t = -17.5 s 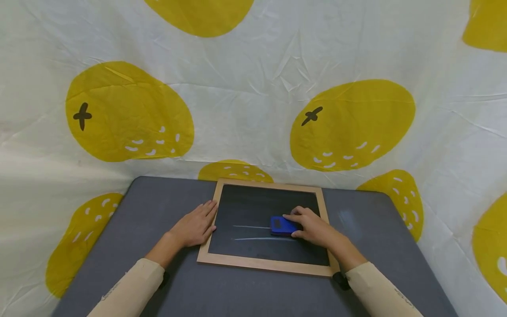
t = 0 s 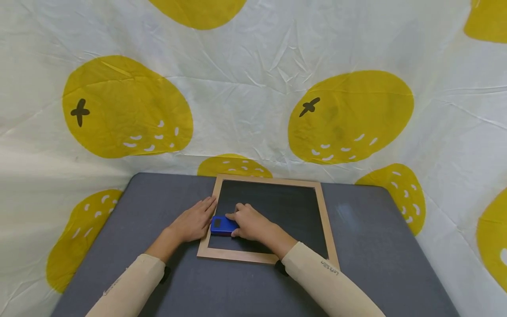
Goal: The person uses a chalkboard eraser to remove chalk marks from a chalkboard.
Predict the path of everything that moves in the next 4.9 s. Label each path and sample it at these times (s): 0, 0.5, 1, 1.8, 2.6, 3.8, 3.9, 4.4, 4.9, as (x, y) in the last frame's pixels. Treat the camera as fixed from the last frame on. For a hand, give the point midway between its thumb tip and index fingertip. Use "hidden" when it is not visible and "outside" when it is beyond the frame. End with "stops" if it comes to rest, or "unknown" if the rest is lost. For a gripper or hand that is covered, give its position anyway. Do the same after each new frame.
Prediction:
blue chalkboard eraser: (225, 225) (225, 221) (235, 219) (271, 229) (305, 230) (333, 205) (338, 204) (351, 207) hidden
right hand: (232, 226) (233, 221) (243, 220) (280, 232) (314, 234) (343, 212) (348, 210) (360, 212) unknown

